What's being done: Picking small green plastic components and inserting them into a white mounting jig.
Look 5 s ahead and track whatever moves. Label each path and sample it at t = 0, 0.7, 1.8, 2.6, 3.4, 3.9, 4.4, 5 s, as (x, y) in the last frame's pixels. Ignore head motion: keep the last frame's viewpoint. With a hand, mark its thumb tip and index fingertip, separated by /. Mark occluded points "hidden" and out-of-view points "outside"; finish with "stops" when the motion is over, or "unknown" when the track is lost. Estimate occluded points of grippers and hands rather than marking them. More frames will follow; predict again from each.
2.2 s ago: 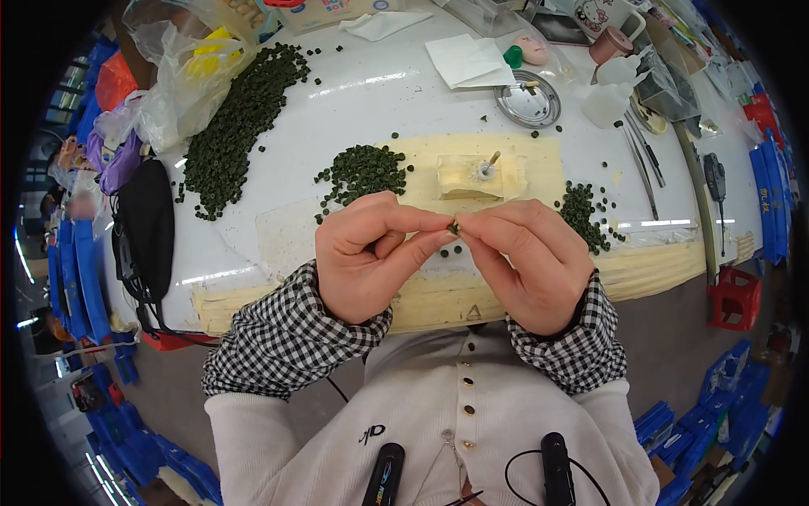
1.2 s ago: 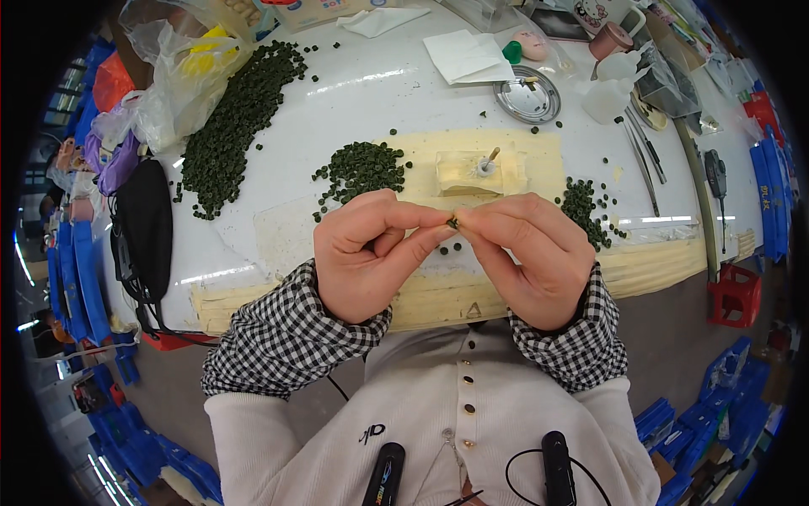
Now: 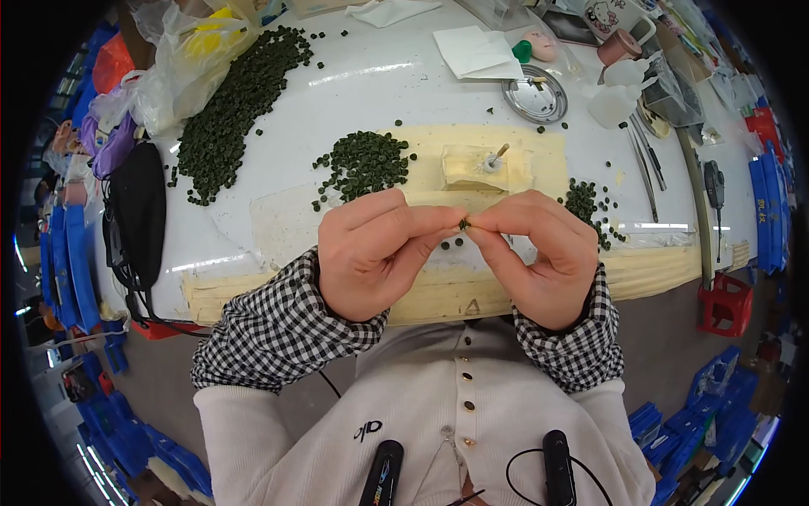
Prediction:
small green plastic component: (464, 224) (474, 233) (455, 216) (458, 213) (456, 198) (464, 216) (473, 225) (476, 235)
small green plastic cap: hidden hidden hidden hidden hidden (503, 222) (481, 223) (480, 234)
left hand: (435, 231)/(457, 210) (450, 242)/(467, 215) (436, 226)/(443, 204) (439, 226)/(447, 202) (439, 218)/(444, 193) (444, 231)/(453, 206) (454, 241)/(457, 221) (462, 242)/(467, 229)
right hand: (480, 234)/(481, 218) (490, 237)/(493, 229) (571, 498)/(578, 504) (584, 485)/(594, 481) (495, 243)/(491, 228) (508, 229)/(493, 207) (481, 240)/(479, 214) (478, 252)/(476, 223)

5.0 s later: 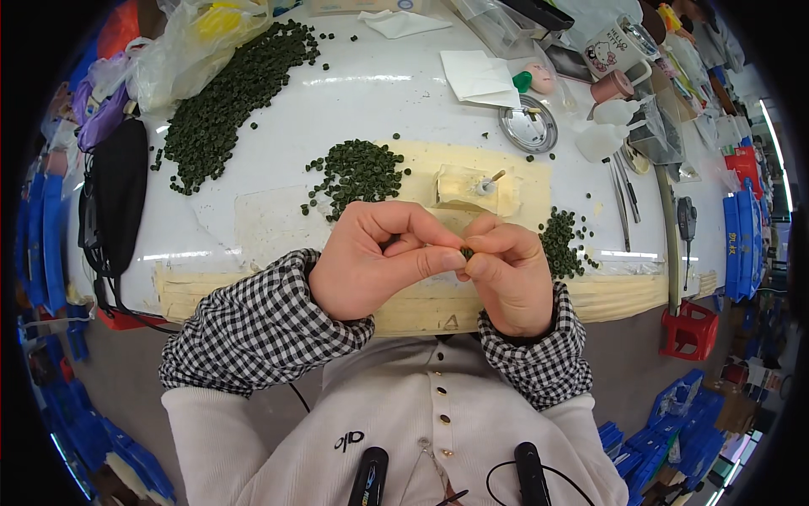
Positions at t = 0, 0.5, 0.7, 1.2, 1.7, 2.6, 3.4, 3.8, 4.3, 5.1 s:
small green plastic component: (465, 253) (453, 224) (453, 227) (456, 222) (452, 218) (455, 223) (455, 223) (450, 217) stops
needle applicator with tan handle: (496, 178) (496, 178) (496, 178) (496, 178) (496, 178) (497, 218) (519, 182) (490, 175) stops
left hand: (451, 259)/(456, 247) (436, 235)/(442, 219) (436, 240)/(442, 224) (433, 239)/(445, 215) (430, 233)/(442, 211) (434, 237)/(446, 216) (432, 237)/(446, 216) (427, 232)/(440, 207) (424, 226)/(442, 201) (431, 232)/(442, 211)
right hand: (465, 269)/(467, 242) (459, 258)/(455, 227) (461, 258)/(456, 228) (463, 256)/(462, 224) (520, 200)/(527, 172) (499, 212)/(502, 202) (534, 178)/(539, 177) (510, 195)/(516, 172) (469, 248)/(456, 211) (509, 234)/(505, 201)

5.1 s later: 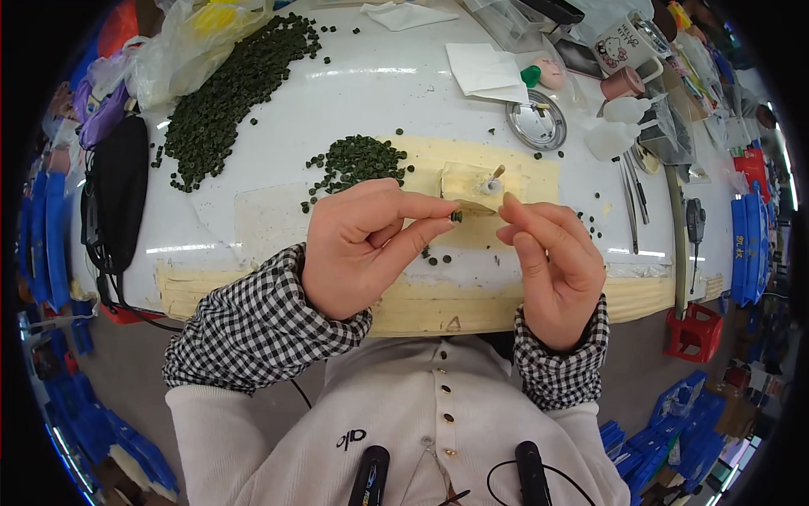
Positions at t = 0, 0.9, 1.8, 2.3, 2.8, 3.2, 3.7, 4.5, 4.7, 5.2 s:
small green plastic component: (456, 216) (453, 236) hidden hidden hidden hidden hidden hidden hidden hidden
small green plastic component: hidden hidden (439, 196) (455, 230) (460, 238) (462, 241) (459, 235) (465, 245) (455, 218) (457, 217)
small green plastic cap: hidden hidden hidden (491, 248) (479, 244) (467, 242) (475, 245) (468, 245) hidden hidden
left hand: (434, 232)/(446, 211) (371, 157)/(389, 141) (420, 193)/(448, 184) (438, 233)/(452, 212) (441, 249)/(455, 229) (443, 252)/(457, 229) (436, 246)/(452, 227) (435, 254)/(452, 236) (433, 235)/(440, 214) (432, 229)/(442, 210)
right hand: (515, 235)/(512, 201) (545, 227)/(551, 223) (545, 233)/(547, 219) (488, 266)/(488, 241) (476, 258)/(478, 235) (476, 252)/(481, 235) (472, 260)/(476, 237) (467, 264)/(468, 235) (466, 256)/(464, 217) (468, 257)/(462, 223)

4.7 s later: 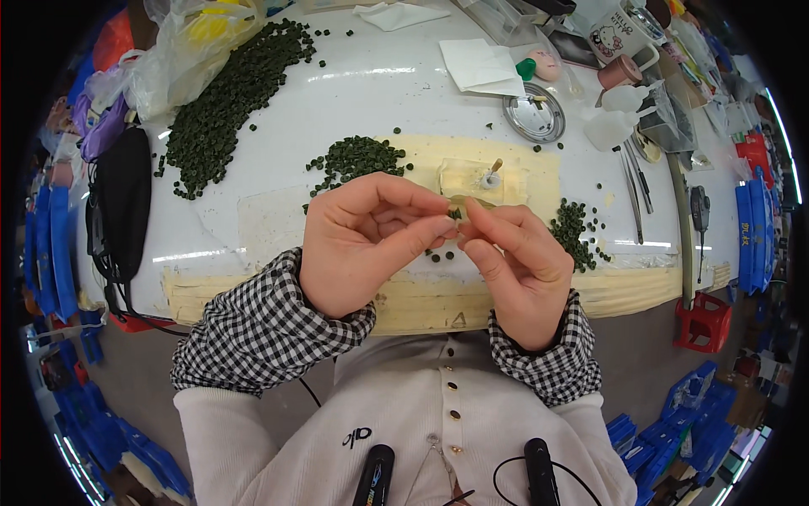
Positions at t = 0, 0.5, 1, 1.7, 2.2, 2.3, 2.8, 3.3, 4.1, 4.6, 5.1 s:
needle applicator with tan handle: (494, 168) (494, 168) (494, 168) (494, 168) (494, 168) (494, 168) (494, 168) (494, 168) (494, 168) (494, 168) (518, 211)

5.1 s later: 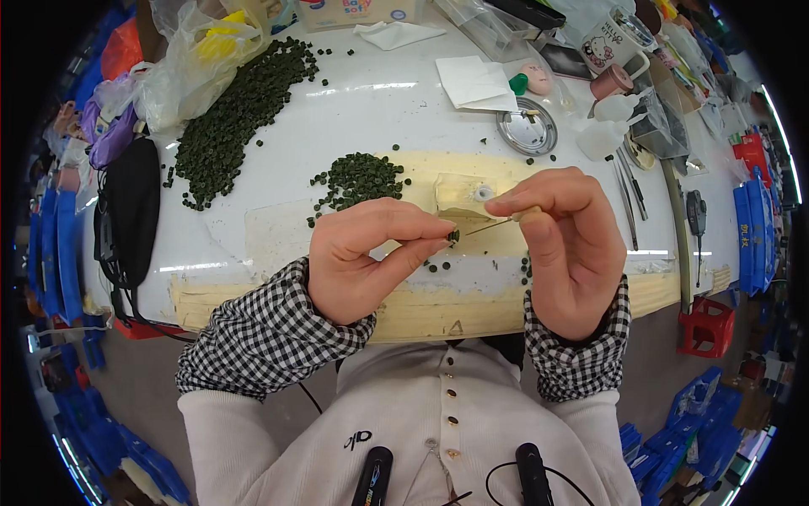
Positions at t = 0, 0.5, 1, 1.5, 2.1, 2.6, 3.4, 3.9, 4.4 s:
needle applicator with tan handle: (504, 220) (492, 221) (522, 183) (486, 182) (486, 182) (486, 182) (486, 182) (482, 182) (518, 190)
small green plastic component: (453, 235) (452, 237) (444, 223) (445, 216) (448, 221) (450, 222) (449, 220) (449, 223) (449, 229)
left hand: (423, 245)/(443, 229) (424, 246)/(444, 229) (422, 235)/(436, 218) (425, 229)/(434, 211) (425, 237)/(439, 217) (427, 237)/(443, 215) (426, 236)/(440, 217) (427, 237)/(440, 219) (425, 242)/(442, 223)
right hand: (524, 213)/(520, 199) (506, 213)/(499, 200) (540, 182)/(534, 173) (505, 187)/(508, 165) (469, 259)/(454, 220) (473, 258)/(458, 217) (481, 255)/(472, 208) (495, 190)/(500, 173) (525, 190)/(535, 178)

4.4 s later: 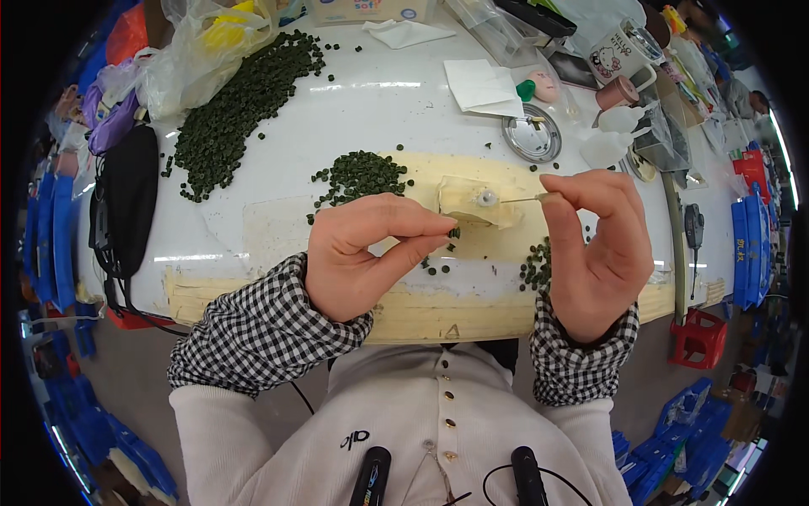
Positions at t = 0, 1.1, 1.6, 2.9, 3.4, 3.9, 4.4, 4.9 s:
needle applicator with tan handle: (527, 199) (514, 183) (490, 190) stops
small green plastic component: (454, 233) (456, 236) (458, 257) hidden hidden hidden hidden hidden
handful of green plastic components: hidden hidden hidden (346, 180) (330, 181) (314, 182) (297, 184) (400, 224)
left hand: (428, 244)/(447, 227) (428, 245)/(446, 228) (440, 262)/(447, 249) (357, 195)/(334, 176) (346, 203)/(340, 185) (332, 195)/(336, 175) (290, 165)/(309, 151) (407, 185)/(445, 181)
right hand: (533, 199)/(544, 187) (524, 180)/(530, 176) (547, 224)/(548, 204) (588, 272)/(583, 268) (583, 270)/(581, 267) (587, 273)/(584, 268) (591, 269)/(589, 263) (590, 266)/(589, 258)

